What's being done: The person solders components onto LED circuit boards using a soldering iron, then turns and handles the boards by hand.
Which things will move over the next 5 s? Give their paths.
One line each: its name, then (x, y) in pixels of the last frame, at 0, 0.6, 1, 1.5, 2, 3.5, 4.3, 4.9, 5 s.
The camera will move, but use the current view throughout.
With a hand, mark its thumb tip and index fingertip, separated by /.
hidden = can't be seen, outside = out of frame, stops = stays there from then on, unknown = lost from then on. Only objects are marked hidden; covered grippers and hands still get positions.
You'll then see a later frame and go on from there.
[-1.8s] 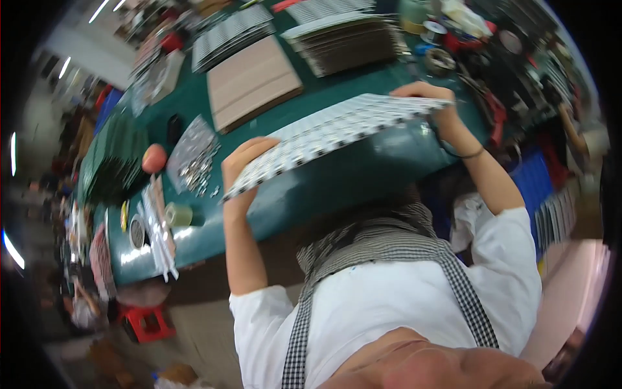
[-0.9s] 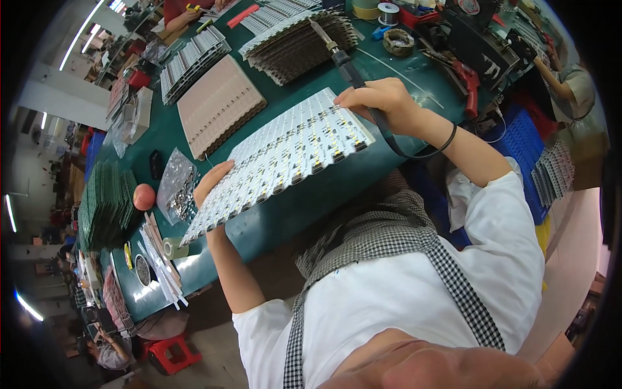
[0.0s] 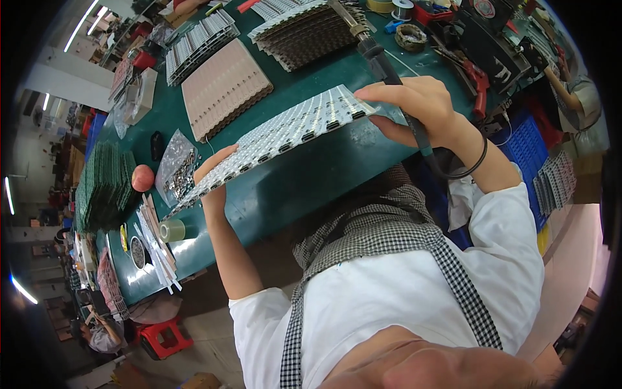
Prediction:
dark gray soldering iron: (382, 66) (381, 71) (379, 76) (379, 75) (379, 67) (363, 69) (369, 66) stops
left hand: (226, 159)/(228, 151) (223, 162)/(230, 150) (225, 163)/(232, 150) (225, 164)/(232, 152) (229, 160)/(232, 151) (213, 166)/(215, 154) stops
right hand: (386, 113)/(368, 97) (384, 117)/(368, 100) (387, 120)/(373, 106) (377, 119)/(371, 107) (383, 106)/(366, 93) (355, 127)/(347, 95) (363, 122)/(356, 96) (355, 113)/(358, 97) (354, 114)/(357, 96)

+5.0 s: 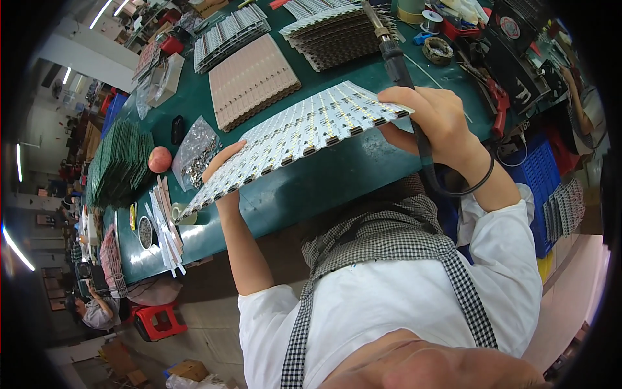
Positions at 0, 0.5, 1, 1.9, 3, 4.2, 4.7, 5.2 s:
white LED circuit board panel: (296, 135) (300, 130) (300, 130) (304, 130) (330, 139) (333, 147) stops
dark gray soldering iron: (398, 71) (404, 66) (407, 65) (435, 63) (426, 133) (419, 154) (420, 151) (417, 156)
left hand: (236, 156)/(238, 144) (239, 154)/(241, 144) (239, 155)/(241, 144) (239, 153)/(242, 143) (275, 154)/(284, 137) (279, 160)/(291, 141) stops
right hand: (383, 117)/(389, 100) (385, 112)/(393, 95) (387, 111)/(394, 97) (406, 115)/(411, 93) (421, 158)/(413, 149) (420, 168)/(411, 162) stops

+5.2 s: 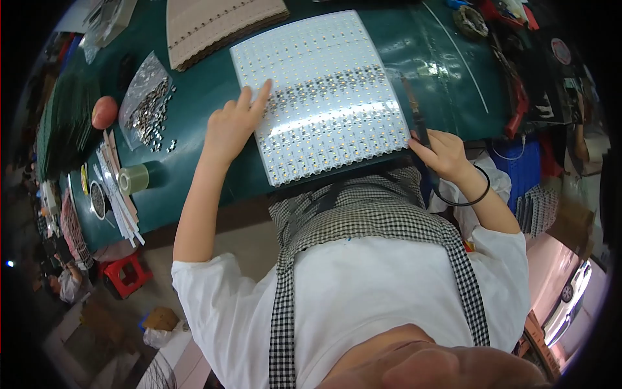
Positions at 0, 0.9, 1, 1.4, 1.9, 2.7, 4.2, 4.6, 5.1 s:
dark gray soldering iron: (421, 131) (479, 123) (483, 122) (509, 114) (537, 94) (527, 92) (455, 149) (452, 150) (449, 149)
left hand: (248, 110)/(263, 84) (157, 140)/(155, 138) (147, 144)/(141, 143) (51, 190)/(46, 193) (73, 157)/(47, 168) (99, 176)/(83, 189) (377, 126)/(377, 123) stops
right hand: (421, 148)/(413, 139) (517, 134)/(485, 115) (519, 133)/(489, 115) (521, 116)/(510, 106) (546, 95)/(542, 90) (526, 91)/(526, 86) (456, 145)/(453, 140) (450, 145)/(449, 141) (447, 144)/(446, 139)

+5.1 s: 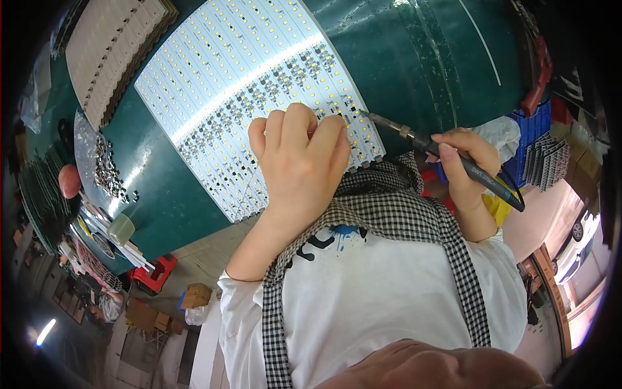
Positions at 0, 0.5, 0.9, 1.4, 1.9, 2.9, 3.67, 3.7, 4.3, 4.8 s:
dark gray soldering iron: (439, 153) (436, 157) (443, 162) (426, 159) (424, 163) (430, 156) (420, 163) (419, 163) (421, 171) (408, 169)
left hand: (337, 131)/(335, 132) (339, 128)/(340, 124) (334, 132)/(331, 130) (327, 133)/(328, 129) (334, 131)/(331, 129) (333, 131)/(331, 127) (321, 140)/(316, 138) (322, 139)/(317, 138) (323, 143)/(317, 139) (306, 144)/(305, 140)
right hand: (437, 146)/(437, 137) (429, 155)/(433, 144) (443, 154)/(444, 150) (423, 155)/(425, 147) (419, 158)/(422, 148) (425, 149)/(425, 142) (423, 155)/(416, 146) (423, 154)/(415, 146) (418, 162)/(418, 152) (407, 162)/(404, 153)

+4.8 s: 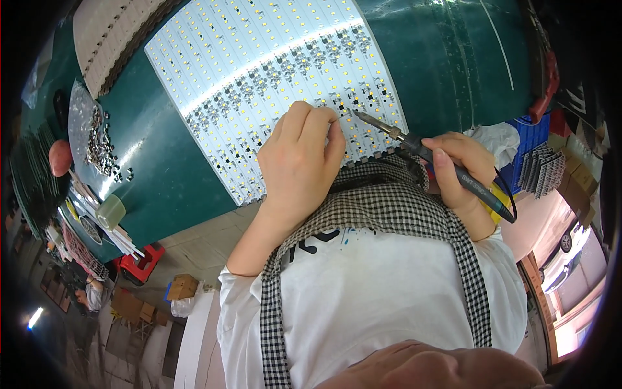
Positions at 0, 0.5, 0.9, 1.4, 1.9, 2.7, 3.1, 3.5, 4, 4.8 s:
dark gray soldering iron: (432, 158) (427, 161) (432, 163) (429, 158) (433, 159) (421, 159) (418, 161) (455, 143) (512, 22) (405, 167)
left hand: (328, 125)/(329, 120) (338, 125)/(334, 123) (319, 131)/(317, 128) (335, 126)/(332, 121) (332, 126)/(329, 122) (320, 129)/(320, 126) (326, 130)/(325, 126) (319, 127)/(318, 123) (292, 138)/(290, 137) (310, 135)/(307, 133)
right hand: (431, 150)/(429, 142) (421, 155)/(422, 145) (430, 153)/(428, 147) (426, 149)/(425, 141) (431, 150)/(430, 142) (418, 148)/(416, 142) (415, 151)/(414, 143) (462, 136)/(460, 129) (506, 8)/(512, 0) (405, 161)/(404, 149)

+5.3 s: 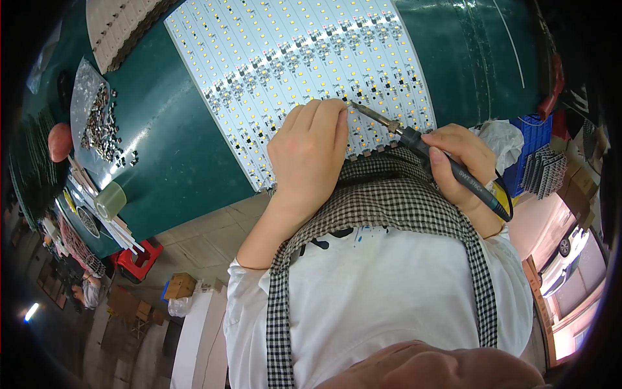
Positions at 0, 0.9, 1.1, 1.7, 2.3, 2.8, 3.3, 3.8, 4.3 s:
dark gray soldering iron: (431, 154) (432, 155) (436, 154) (425, 155) (420, 158) (416, 160) (408, 160) (407, 165) (396, 165)
left hand: (342, 114)/(340, 113) (341, 119)/(340, 116) (338, 120)/(335, 115) (326, 124)/(324, 122) (332, 123)/(329, 118) (314, 129)/(312, 125) (319, 126)/(316, 125) (302, 132)/(300, 129) (302, 131)/(302, 126)
right hand: (429, 148)/(428, 136) (430, 148)/(430, 136) (435, 148)/(434, 135) (423, 148)/(420, 137) (417, 153)/(417, 143) (416, 154)/(414, 145) (404, 155)/(404, 143) (409, 158)/(407, 150) (394, 157)/(391, 148)

